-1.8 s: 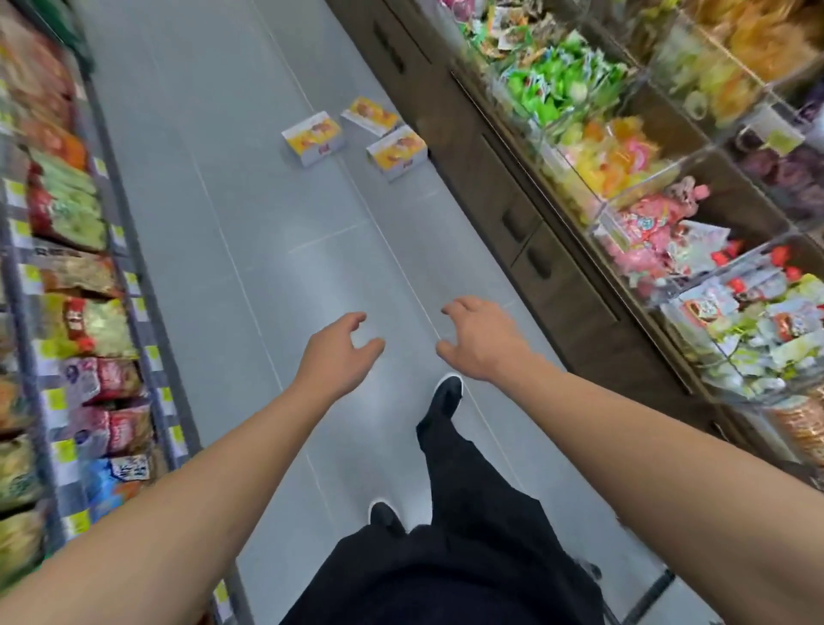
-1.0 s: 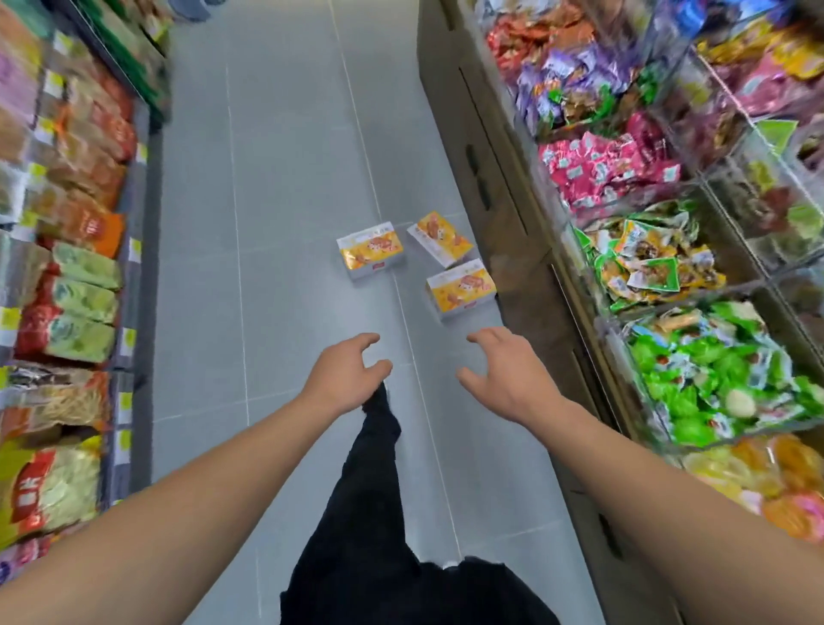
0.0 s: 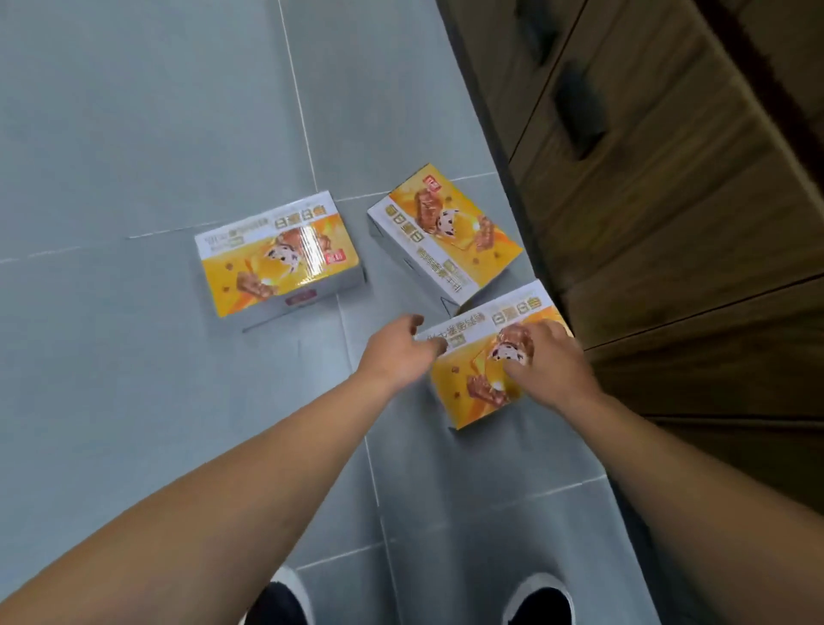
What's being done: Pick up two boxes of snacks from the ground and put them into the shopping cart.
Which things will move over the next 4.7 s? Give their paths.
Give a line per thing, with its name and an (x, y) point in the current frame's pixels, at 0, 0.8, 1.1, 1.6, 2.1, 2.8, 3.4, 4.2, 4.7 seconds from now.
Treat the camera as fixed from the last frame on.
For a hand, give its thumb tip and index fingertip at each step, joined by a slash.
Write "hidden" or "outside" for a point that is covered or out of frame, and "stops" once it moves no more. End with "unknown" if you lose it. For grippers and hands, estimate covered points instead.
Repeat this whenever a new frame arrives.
yellow and white snack box: (496, 354) (440, 368) (438, 379) hidden hidden hidden hidden hidden hidden
left hand: (442, 338)/(419, 315) (401, 384)/(400, 372) (394, 395)/(381, 366) unknown
right hand: (501, 363)/(520, 332) (473, 369)/(507, 364) (474, 366)/(513, 370) unknown

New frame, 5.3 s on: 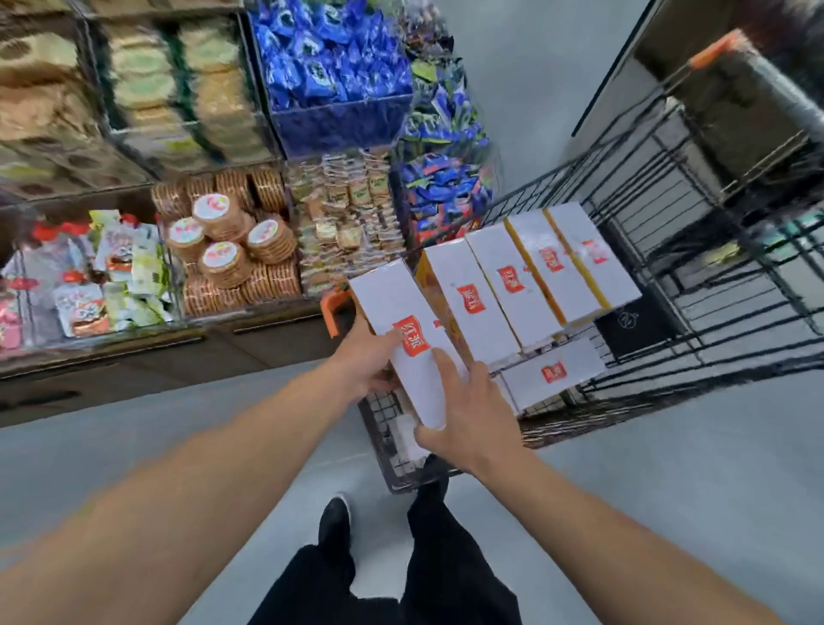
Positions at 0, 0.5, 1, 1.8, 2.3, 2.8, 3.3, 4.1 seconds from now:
yellow and white snack box: (408, 339) (418, 328) (416, 310) hidden hidden hidden hidden hidden
left hand: (408, 328)/(391, 306) (410, 320)/(398, 305) (380, 330)/(375, 320) outside outside outside outside outside
right hand: (415, 421)/(438, 345) (462, 389)/(443, 337) (401, 365)/(395, 332) outside outside outside outside outside

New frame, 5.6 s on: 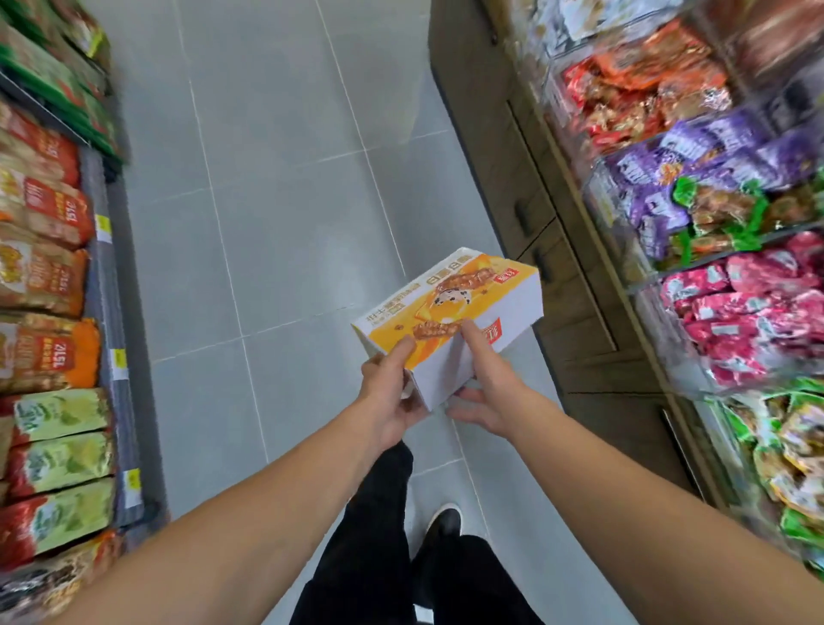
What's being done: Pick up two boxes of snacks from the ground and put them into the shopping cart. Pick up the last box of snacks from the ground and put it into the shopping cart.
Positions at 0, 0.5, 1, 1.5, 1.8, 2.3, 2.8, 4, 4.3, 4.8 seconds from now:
yellow and white snack box: (451, 322) (579, 595) outside outside hidden hidden hidden hidden hidden hidden
left hand: (417, 338)/(410, 350) outside outside outside outside unknown
right hand: (454, 323)/(451, 346) outside/(606, 599) outside outside unknown

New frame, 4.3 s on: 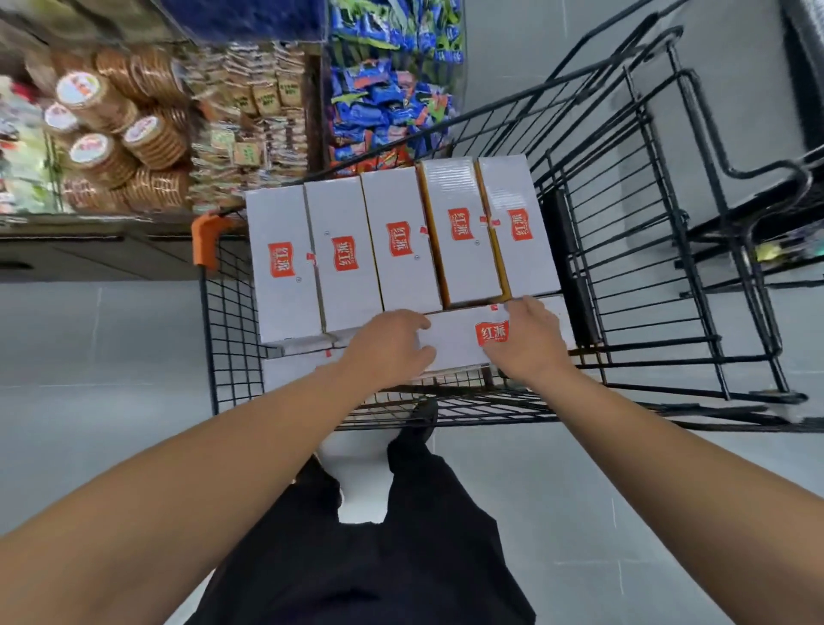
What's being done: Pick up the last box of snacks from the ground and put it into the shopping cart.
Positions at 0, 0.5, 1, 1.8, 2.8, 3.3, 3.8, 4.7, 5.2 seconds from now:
yellow and white snack box: (483, 334) (502, 331) stops
left hand: (430, 347)/(427, 320) (106, 431)/(106, 399) outside outside outside outside outside outside outside
right hand: (487, 343)/(503, 309) (156, 406)/(176, 382) outside outside outside outside outside outside outside

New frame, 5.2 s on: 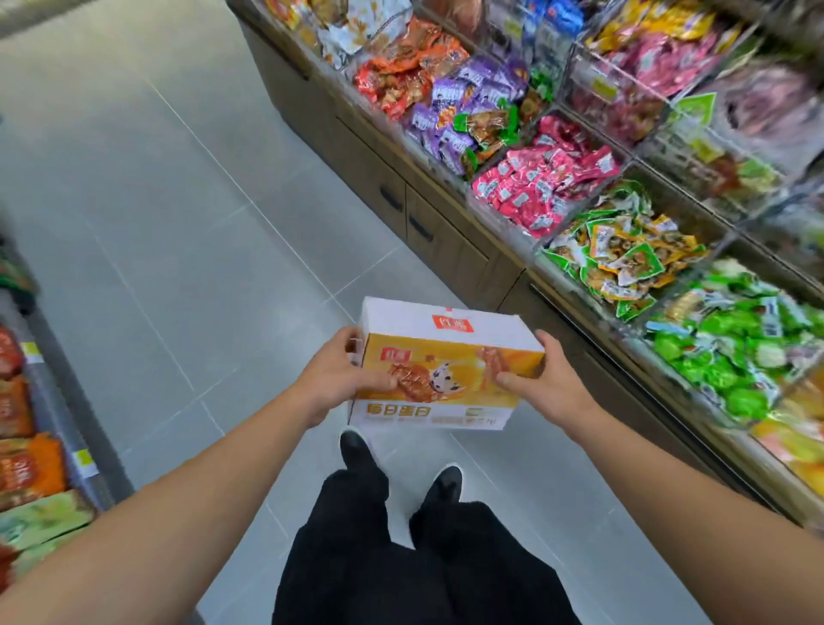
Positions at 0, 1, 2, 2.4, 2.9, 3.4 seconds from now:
yellow and white snack box: (442, 365) outside outside outside outside outside
left hand: (399, 387)/(376, 343) outside unknown
right hand: (493, 383)/(527, 336) outside unknown

